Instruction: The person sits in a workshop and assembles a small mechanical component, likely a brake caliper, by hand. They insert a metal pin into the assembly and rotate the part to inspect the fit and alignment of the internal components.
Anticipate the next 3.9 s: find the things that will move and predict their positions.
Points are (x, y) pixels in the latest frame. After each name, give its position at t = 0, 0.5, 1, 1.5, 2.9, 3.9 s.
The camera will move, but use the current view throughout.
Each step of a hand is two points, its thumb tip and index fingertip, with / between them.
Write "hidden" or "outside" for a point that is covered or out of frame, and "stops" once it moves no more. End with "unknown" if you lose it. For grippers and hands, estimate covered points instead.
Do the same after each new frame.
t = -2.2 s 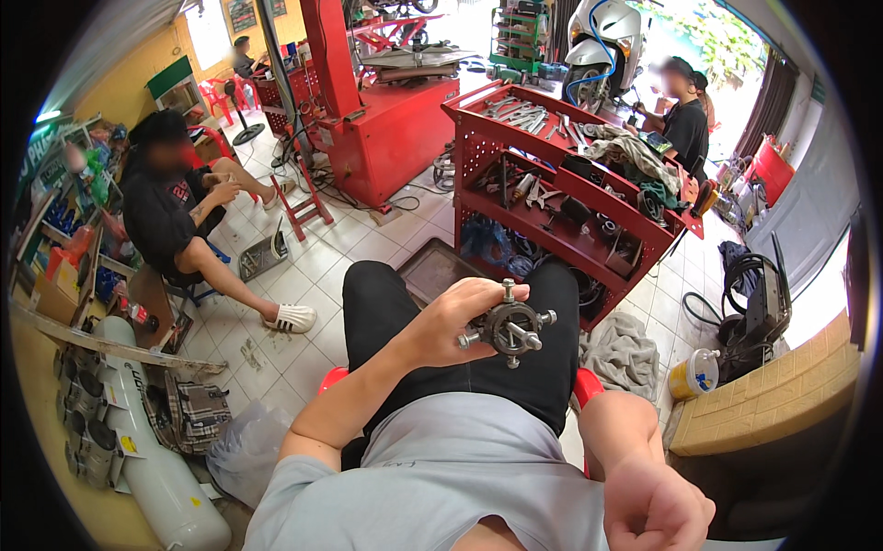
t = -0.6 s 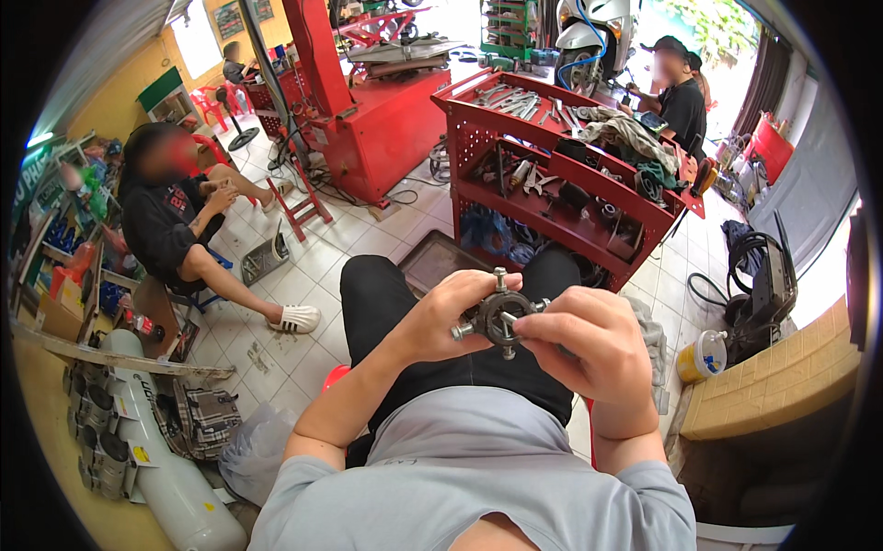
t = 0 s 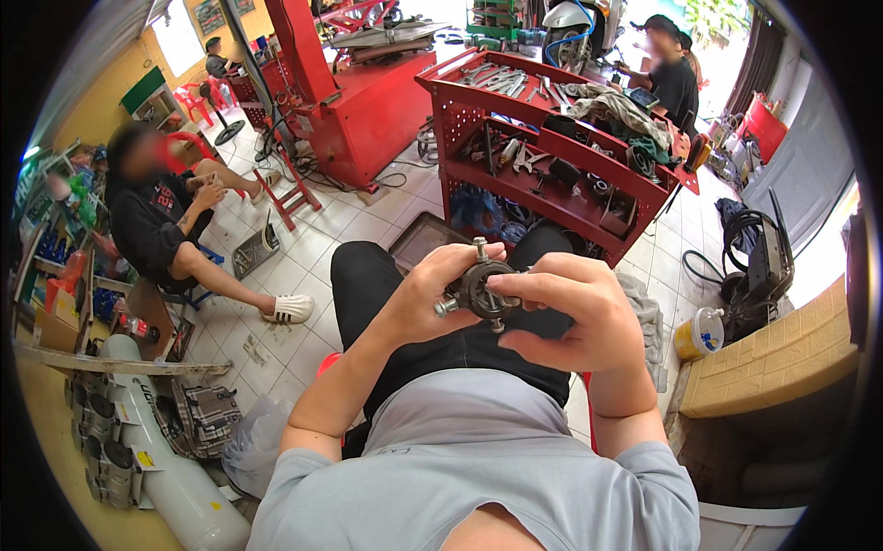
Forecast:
metal ring assembly with radial bolts and central pin: (488, 289) (488, 286) (481, 272) (470, 265) (472, 271) (473, 277)
left hand: (484, 317)/(496, 249) (482, 309)/(485, 238) (475, 295)/(475, 230) (465, 282)/(465, 223) (468, 290)/(465, 227) (471, 294)/(472, 236)
right hand: (506, 333)/(506, 294) (509, 325)/(516, 288) (519, 300)/(527, 274) (518, 289)/(526, 268) (516, 293)/(506, 253) (508, 303)/(494, 260)

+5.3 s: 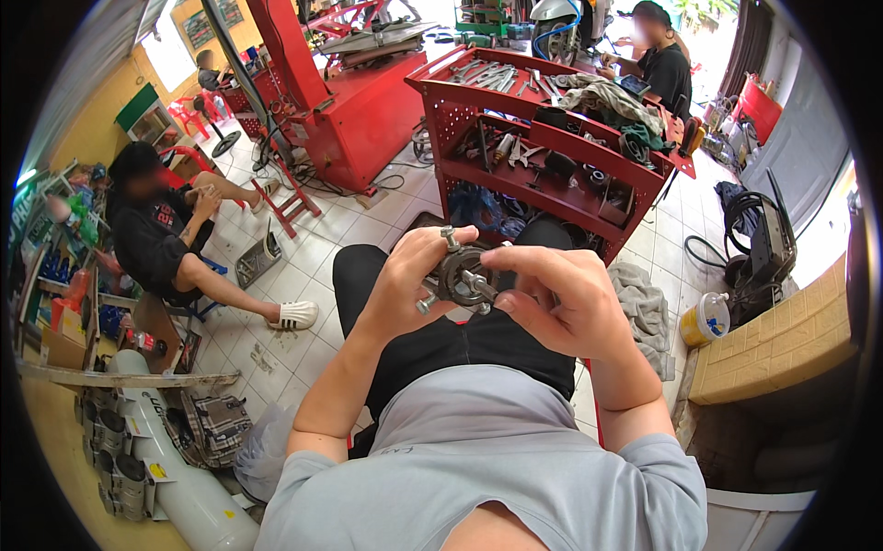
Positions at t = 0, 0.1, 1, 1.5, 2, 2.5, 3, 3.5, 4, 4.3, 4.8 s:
right hand: (501, 296)/(486, 250) (498, 294)/(484, 248) (501, 301)/(479, 249) (499, 302)/(486, 257) (492, 300)/(485, 270) (495, 292)/(487, 276) (487, 291)/(497, 303) (494, 294)/(497, 293) (489, 289)/(494, 294) (492, 290)/(483, 268) (488, 292)/(481, 271)

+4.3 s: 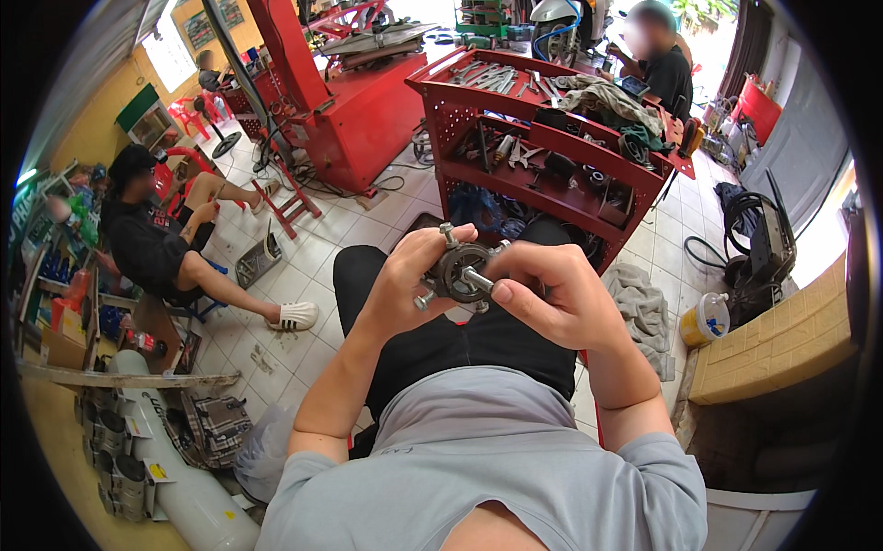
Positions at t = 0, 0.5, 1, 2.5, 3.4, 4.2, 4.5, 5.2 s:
metal ring assembly with radial bolts and central pin: (466, 273) (465, 275) (465, 278) (469, 281) (468, 278) (465, 268) (467, 255) (465, 254)
left hand: (469, 292)/(463, 228) (469, 292)/(464, 228) (469, 294)/(464, 229) (472, 299)/(470, 234) (471, 297)/(468, 232) (463, 287)/(463, 224) (459, 275)/(454, 217) (447, 277)/(451, 225)
right hand: (492, 290)/(484, 268) (489, 291)/(482, 271) (489, 295)/(478, 275) (499, 300)/(476, 274) (494, 297)/(475, 274) (502, 282)/(484, 266) (507, 277)/(500, 244) (492, 264)/(489, 241)

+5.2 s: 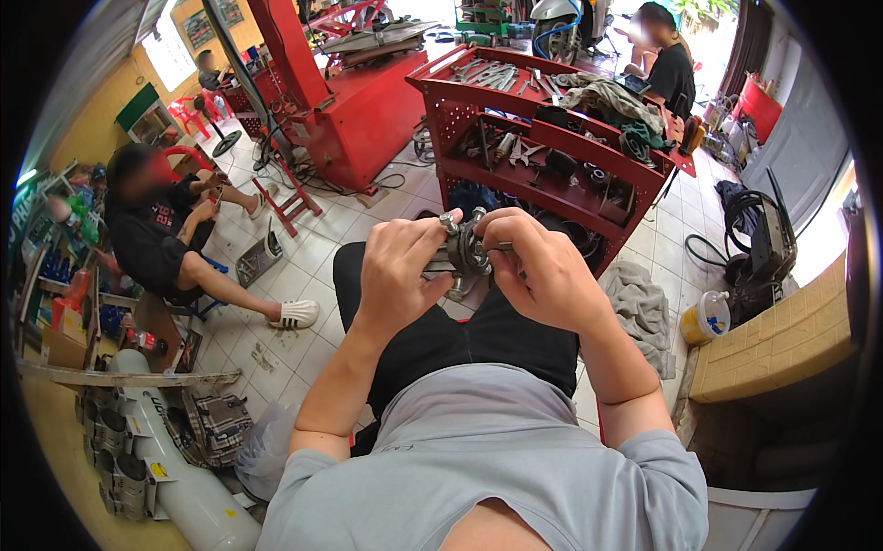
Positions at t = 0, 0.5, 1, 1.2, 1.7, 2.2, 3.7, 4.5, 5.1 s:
right hand: (493, 260)/(490, 237) (495, 263)/(489, 236) (499, 266)/(485, 232) (497, 264)/(482, 225) (495, 267)/(479, 228) (504, 272)/(477, 229) (490, 274)/(488, 254) stops

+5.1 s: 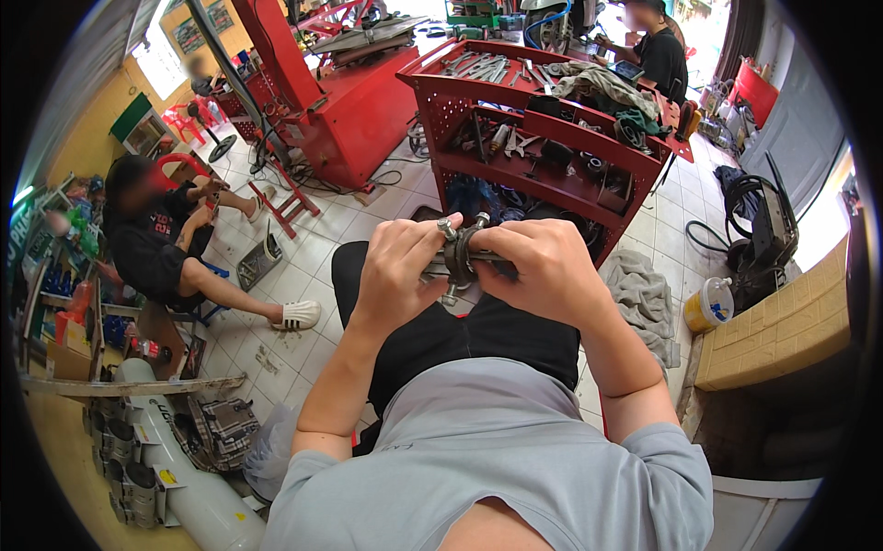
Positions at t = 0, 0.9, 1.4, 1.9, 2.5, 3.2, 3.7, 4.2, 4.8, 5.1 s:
metal ring assembly with radial bolts and central pin: (461, 258) (461, 257) (461, 258) (460, 259) (460, 261) (435, 235) (446, 239) (465, 268) (484, 312) (485, 313)
left hand: (447, 274)/(457, 219) (450, 273)/(456, 217) (447, 277)/(456, 219) (450, 276)/(456, 219) (441, 279)/(461, 223) (465, 275)/(439, 213) (469, 284)/(450, 218) (482, 305)/(461, 233) (445, 273)/(456, 290) (451, 280)/(455, 288)
right hand: (481, 267)/(479, 248) (478, 266)/(481, 247) (479, 269)/(480, 248) (480, 270)/(481, 250) (482, 273)/(489, 261) (505, 236)/(501, 201) (485, 234)/(495, 232) (495, 230)/(505, 251) (491, 255)/(515, 275) (490, 253)/(514, 275)

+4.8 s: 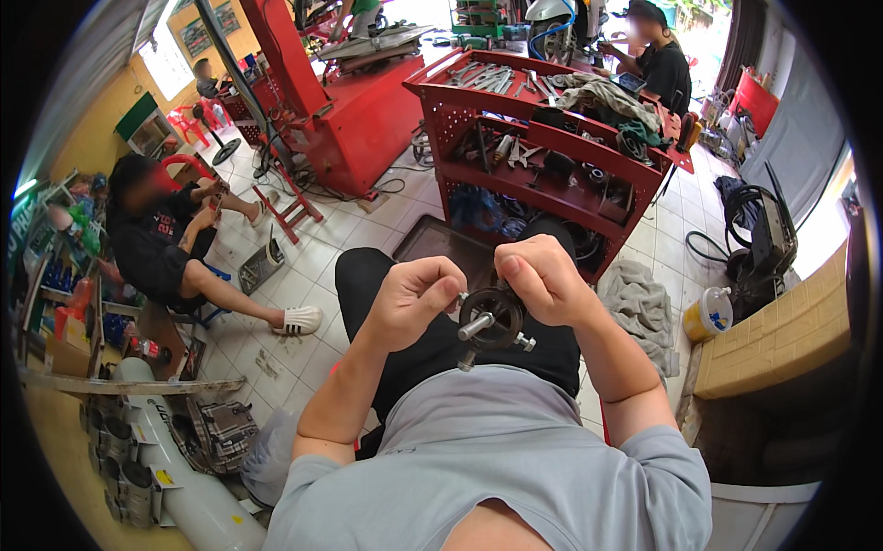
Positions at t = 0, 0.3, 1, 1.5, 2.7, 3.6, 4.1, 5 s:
metal ring assembly with radial bolts and central pin: (490, 318) (490, 319) (500, 312) (506, 315) (511, 323) (499, 250) (484, 256) (466, 287)
left hand: (452, 280)/(462, 296) (458, 286)/(461, 294) (462, 298)/(468, 283) (470, 308)/(464, 288) (482, 331)/(474, 305) (472, 282)/(462, 271) (458, 277)/(449, 261) (450, 299)/(451, 278)
right hand: (498, 262)/(520, 282) (497, 261)/(519, 282) (506, 246)/(521, 276) (508, 243)/(516, 279) (497, 247)/(507, 292) (535, 205)/(543, 236) (513, 226)/(533, 249) (474, 259)/(500, 268)

